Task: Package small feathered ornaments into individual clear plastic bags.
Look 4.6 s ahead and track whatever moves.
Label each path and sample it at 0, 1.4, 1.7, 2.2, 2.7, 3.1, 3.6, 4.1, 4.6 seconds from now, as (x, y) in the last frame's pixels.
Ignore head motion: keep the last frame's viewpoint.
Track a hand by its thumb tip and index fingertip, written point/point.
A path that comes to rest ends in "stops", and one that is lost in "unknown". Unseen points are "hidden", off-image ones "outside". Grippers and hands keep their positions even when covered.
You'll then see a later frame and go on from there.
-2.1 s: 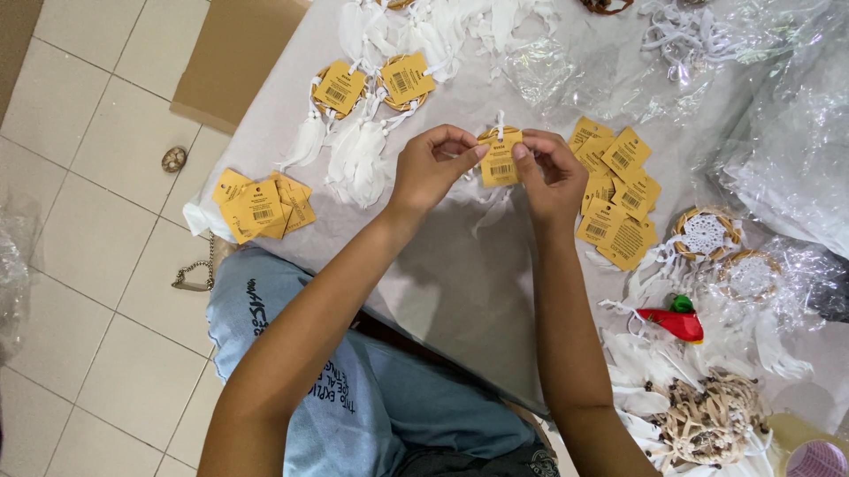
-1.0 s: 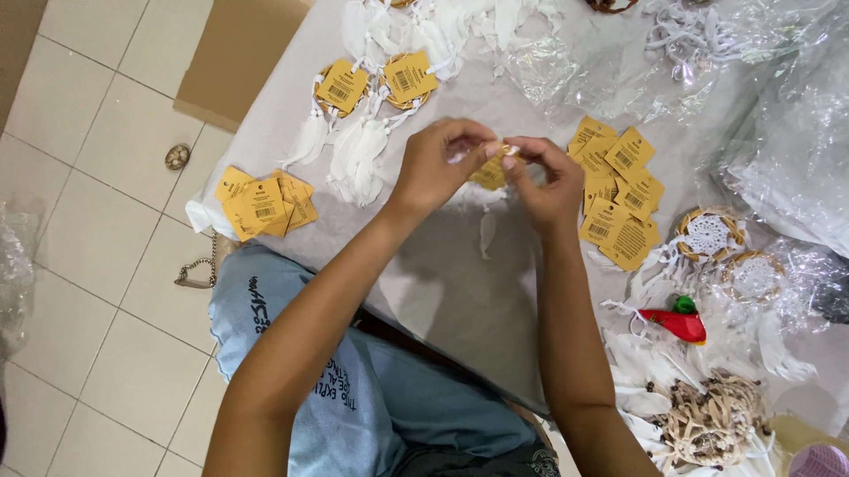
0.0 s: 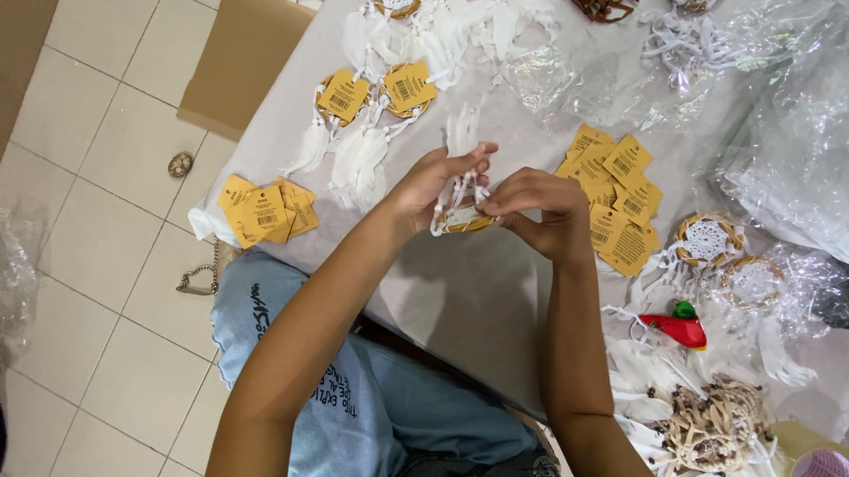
white feathered dreamcatcher with yellow tag: (466, 216) (469, 200) (486, 181) (490, 178) (490, 174) (493, 181) (490, 187) (468, 232) (465, 234)
left hand: (484, 147)/(471, 153) (465, 114)/(483, 154) (480, 146)/(479, 166) (453, 178)/(453, 167) (441, 147)/(439, 132) (472, 179)/(477, 165) (465, 174)/(473, 165) (505, 117)/(526, 100) (546, 116)/(558, 106)
right hand: (483, 220)/(488, 213) (479, 188)/(486, 176) (499, 176)/(517, 162) (507, 175)/(521, 164) (513, 174)/(525, 161) (508, 174)/(522, 162) (510, 186)/(527, 170) (482, 218)/(470, 194) (478, 227)/(477, 198)

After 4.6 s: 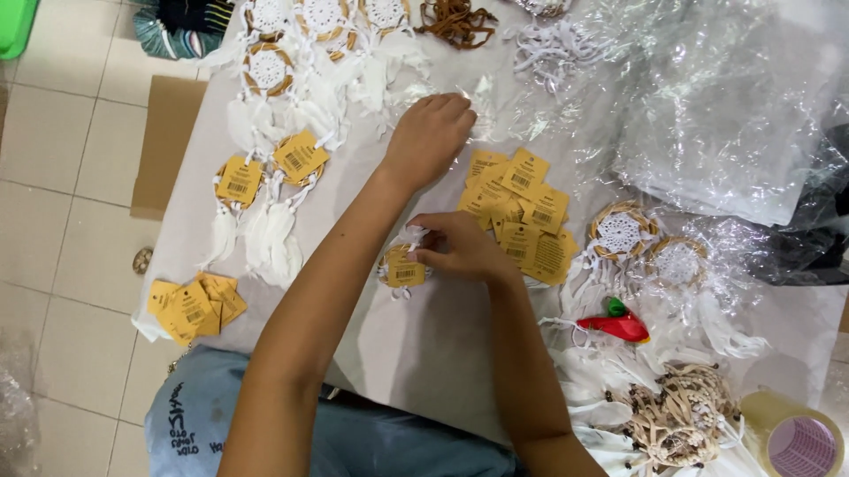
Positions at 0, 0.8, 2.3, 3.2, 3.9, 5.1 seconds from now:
white feathered dreamcatcher with yellow tag: (405, 265) (442, 235) (424, 208) (434, 211) (418, 206) (410, 208)
small clear plastic bag: (486, 109) (348, 175) (358, 211) (357, 207) (370, 216) (370, 187)
left hand: (460, 132)/(467, 120) (363, 204)/(363, 198) (383, 227)/(381, 223) (376, 230)/(380, 215) (397, 236)/(387, 214) (391, 227)/(385, 223)
right hand: (414, 255)/(409, 228) (438, 224)/(443, 202) (440, 199)/(446, 184) (446, 202)/(457, 191) (427, 197)/(434, 179) (402, 205)/(406, 180)

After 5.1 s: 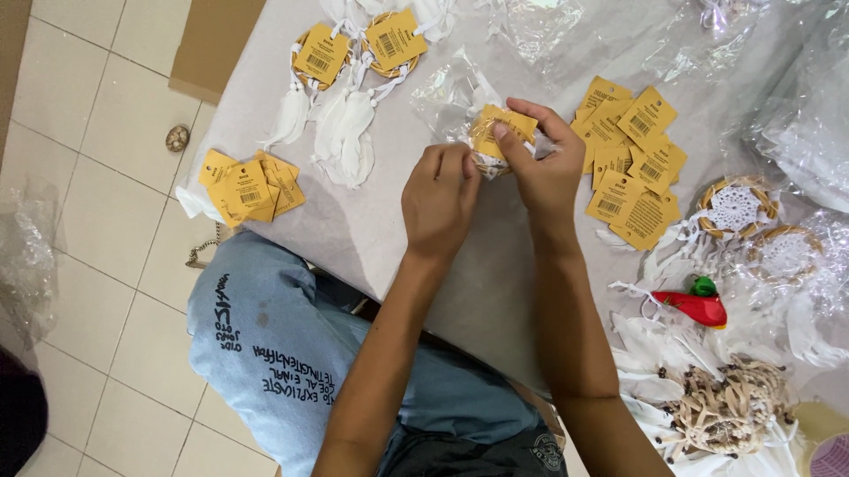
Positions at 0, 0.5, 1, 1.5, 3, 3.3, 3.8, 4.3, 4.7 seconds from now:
white feathered dreamcatcher with yellow tag: (500, 136) (487, 134) (497, 128) (501, 126) (461, 130) (460, 129) (458, 132) (474, 127) (472, 122)
small clear plastic bag: (460, 102) (458, 102) (470, 97) (472, 95) (450, 117) (447, 118) (447, 123) (455, 113) (453, 106)
left hand: (470, 154)/(466, 148) (451, 151)/(452, 143) (466, 154)/(469, 143) (473, 153)/(454, 145) (444, 131)/(450, 127) (453, 132)/(458, 132) (463, 137)/(464, 142) (444, 134)/(435, 125) (438, 136)/(442, 129)
right hand: (493, 130)/(503, 103) (492, 126)/(501, 102) (499, 119)/(522, 101) (507, 119)/(534, 111) (473, 142)/(495, 134) (485, 139)/(506, 138) (488, 137)/(510, 135) (492, 137)/(514, 129) (489, 131)/(515, 128)

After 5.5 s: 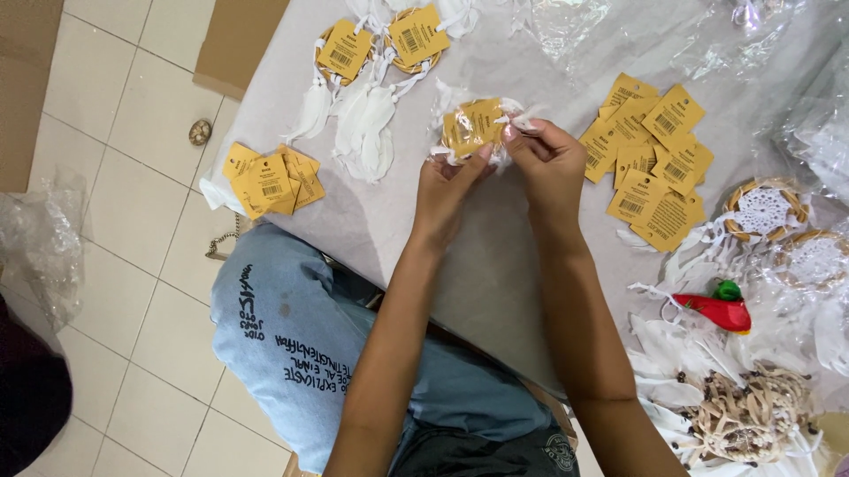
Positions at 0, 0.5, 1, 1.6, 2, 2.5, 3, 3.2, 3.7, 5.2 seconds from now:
white feathered dreamcatcher with yellow tag: (475, 129) (476, 137) (482, 140) (480, 149) (491, 157) (491, 159) (487, 155) (492, 162) (491, 158) (486, 188)
small clear plastic bag: (472, 125) (476, 134) (485, 139) (482, 143) (491, 150) (494, 148) (487, 147) (492, 154) (493, 149) (495, 176)
left hand: (495, 144)/(482, 128) (478, 140)/(470, 128) (492, 154)/(483, 135) (466, 141)/(466, 120) (484, 148)/(481, 122) (484, 142)/(483, 118) (470, 132)/(474, 117) (482, 143)/(487, 124) (483, 144)/(484, 122) (504, 155)/(505, 150)
right hand: (500, 127)/(511, 126) (510, 126)/(523, 121) (500, 136)/(516, 124) (561, 107)/(555, 91) (518, 128)/(512, 123) (485, 141)/(491, 131) (518, 127)/(521, 118) (513, 130)/(520, 119) (495, 146)/(519, 143) (489, 144)/(499, 136)

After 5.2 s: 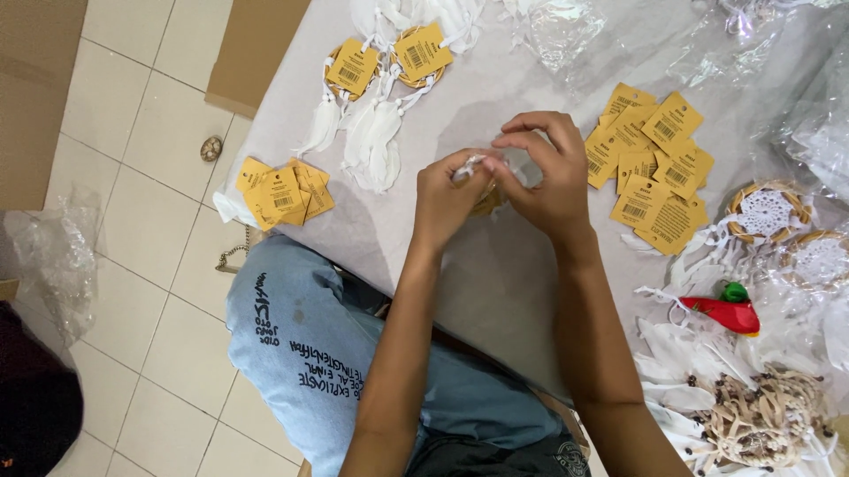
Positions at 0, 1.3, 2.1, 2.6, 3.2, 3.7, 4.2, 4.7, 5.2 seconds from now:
white feathered dreamcatcher with yellow tag: (486, 193) (496, 211) (490, 205) (492, 194) (502, 197) (504, 208) (490, 181) (474, 166) (488, 164)
small clear plastic bag: (494, 182) (499, 202) (493, 197) (494, 189) (503, 191) (506, 202) (494, 172) (474, 159) (490, 155)
left hand: (502, 162)/(503, 157) (508, 183)/(509, 184) (504, 174)/(505, 181) (502, 159)/(511, 158) (506, 162)/(513, 159) (517, 166)/(524, 169) (510, 146)/(524, 146) (504, 120)/(509, 140) (497, 128)/(511, 126)
right hand: (487, 151)/(496, 143) (515, 142)/(524, 154) (500, 161)/(519, 151) (505, 153)/(513, 150) (521, 147)/(522, 145) (543, 135)/(546, 138) (537, 107)/(545, 112) (595, 53)/(586, 66) (536, 97)/(538, 99)

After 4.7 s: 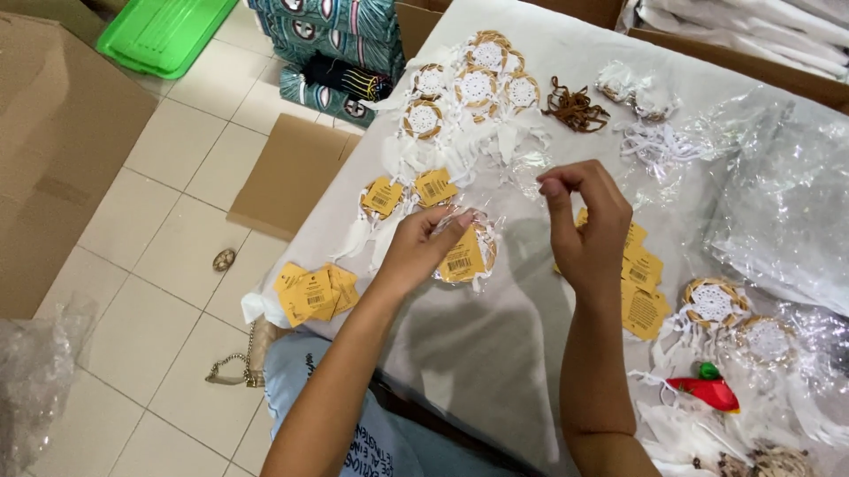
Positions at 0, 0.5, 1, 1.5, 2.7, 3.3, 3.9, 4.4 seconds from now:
white feathered dreamcatcher with yellow tag: (466, 252) (476, 252) (473, 249) (475, 245) (477, 248) (478, 255) (480, 260) (487, 251)
small clear plastic bag: (466, 246) (478, 245) (475, 243) (474, 239) (478, 240) (477, 248) (480, 253) (487, 245)
left hand: (487, 218)/(491, 233) (482, 225)/(492, 224) (477, 221)/(486, 211) (476, 213)/(480, 201) (474, 222)/(487, 207) (478, 225)/(491, 234) (489, 238)/(504, 237) (482, 218)/(502, 211)
right hand: (545, 175)/(540, 183) (509, 204)/(510, 205) (528, 197)/(535, 176) (512, 196)/(500, 197) (535, 198)/(504, 204) (493, 212)/(470, 205) (486, 213)/(485, 220) (505, 212)/(510, 216)

